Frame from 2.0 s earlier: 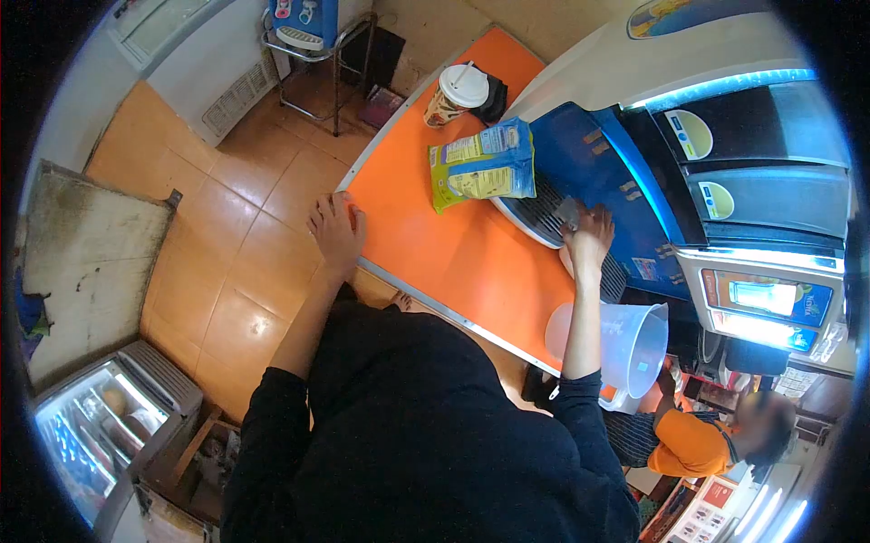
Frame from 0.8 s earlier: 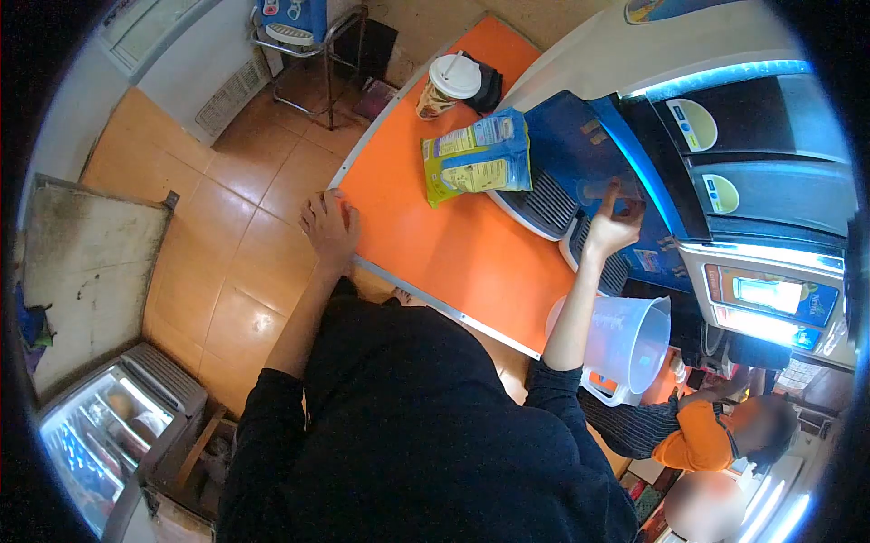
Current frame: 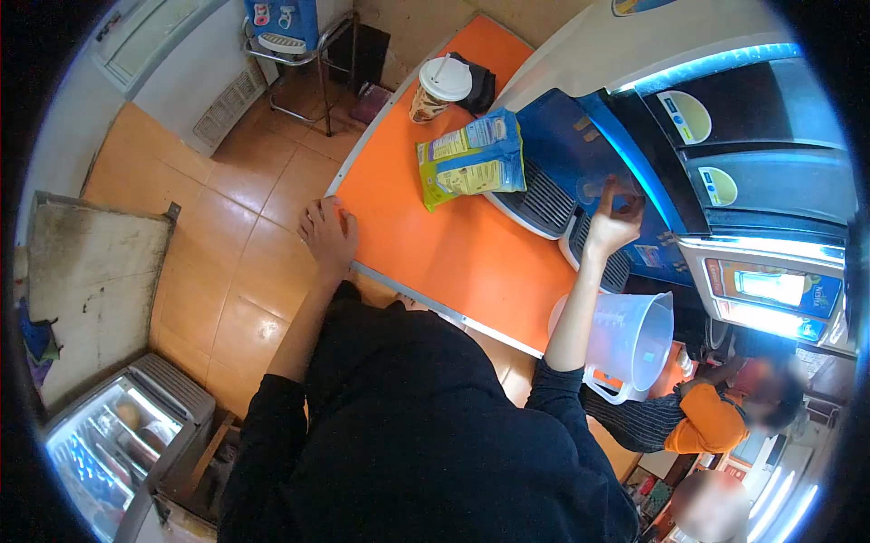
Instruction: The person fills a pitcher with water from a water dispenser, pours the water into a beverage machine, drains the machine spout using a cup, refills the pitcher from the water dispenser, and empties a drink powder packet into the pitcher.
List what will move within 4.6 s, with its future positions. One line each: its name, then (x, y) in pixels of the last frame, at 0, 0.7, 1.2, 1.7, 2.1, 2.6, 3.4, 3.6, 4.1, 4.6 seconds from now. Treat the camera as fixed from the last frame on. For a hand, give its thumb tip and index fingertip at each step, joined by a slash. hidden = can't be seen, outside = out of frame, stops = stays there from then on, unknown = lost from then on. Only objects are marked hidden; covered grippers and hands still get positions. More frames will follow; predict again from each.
small clear plastic cup: (604, 190) (560, 198) (581, 201) (591, 204) (592, 204) (592, 204) hidden hidden hidden hidden
translucent plastic pitcher: (617, 338) (617, 338) (617, 338) (617, 338) (621, 334) (516, 377) (222, 105) (245, 83) (256, 64) (254, 63)
left hand: (346, 210)/(337, 199) (345, 209)/(336, 199) (350, 210)/(336, 197) (411, 201)/(405, 181) (481, 253)/(473, 253) (561, 265)/(567, 268) (156, 70)/(176, 63) (208, 43)/(220, 44) (225, 23)/(234, 25) (224, 22)/(237, 20)
right hand: (611, 174)/(623, 183) (566, 210)/(572, 184) (575, 206)/(593, 192) (580, 201)/(599, 204) (646, 387)/(643, 393) (610, 458)/(621, 441) (241, 65)/(237, 92) (268, 45)/(260, 65) (278, 24)/(268, 41) (279, 27)/(268, 41)

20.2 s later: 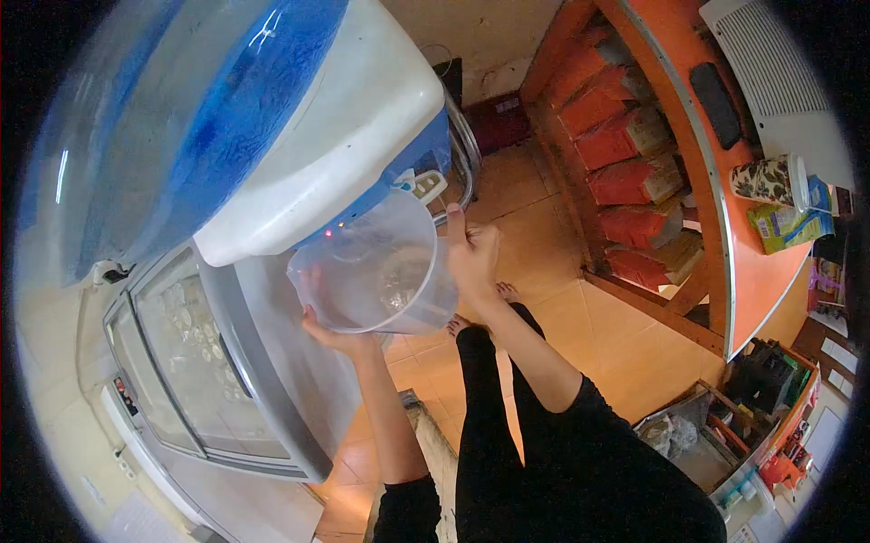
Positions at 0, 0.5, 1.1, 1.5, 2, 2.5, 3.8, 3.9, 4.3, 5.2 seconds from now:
translucent plastic pitcher: (374, 266) (374, 265) (374, 265) (375, 265) (373, 265) (373, 265) (373, 264) (373, 265) (372, 264) (423, 326)
left hand: (303, 306)/(309, 267) (302, 306)/(309, 265) (303, 305)/(309, 265) (302, 305)/(310, 265) (302, 306)/(310, 265) (301, 307)/(311, 265) (302, 307)/(309, 265) (302, 306)/(310, 265) (303, 306)/(311, 265) (376, 362)/(352, 324)

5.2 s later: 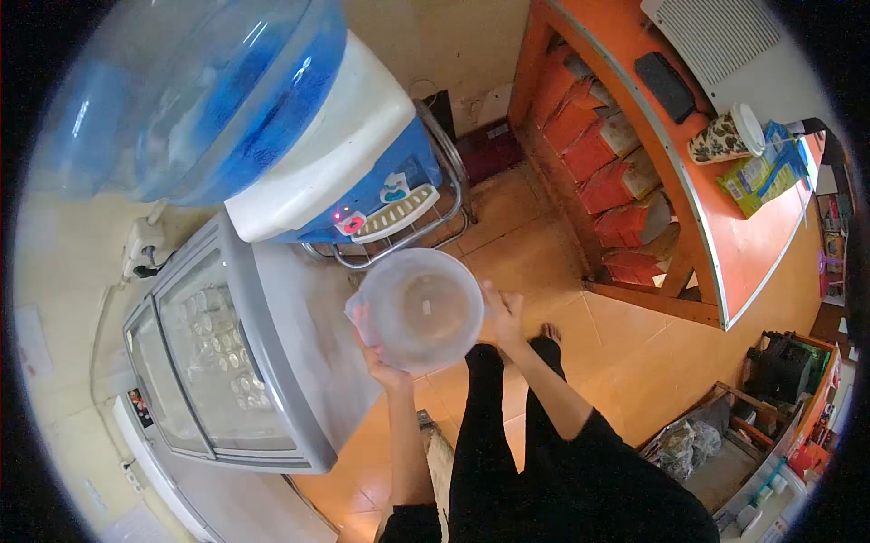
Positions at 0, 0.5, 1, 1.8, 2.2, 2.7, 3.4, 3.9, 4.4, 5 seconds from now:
translucent plastic pitcher: (419, 310) (720, 405) (813, 274) (820, 197) stops
blue and yellow drink powder packet: (761, 174) (761, 174) (761, 174) (761, 174) (759, 212) (759, 200) stops
left hand: (377, 343)/(357, 312) (674, 455)/(648, 392) (822, 265)/(814, 225) (798, 185)/(800, 182) (805, 214)/(805, 215) (806, 210)/(804, 216) (811, 253)/(810, 251) (816, 258)/(815, 250) stops
right hand: (491, 279)/(491, 310) (782, 393)/(762, 422) (841, 298)/(831, 313) unknown

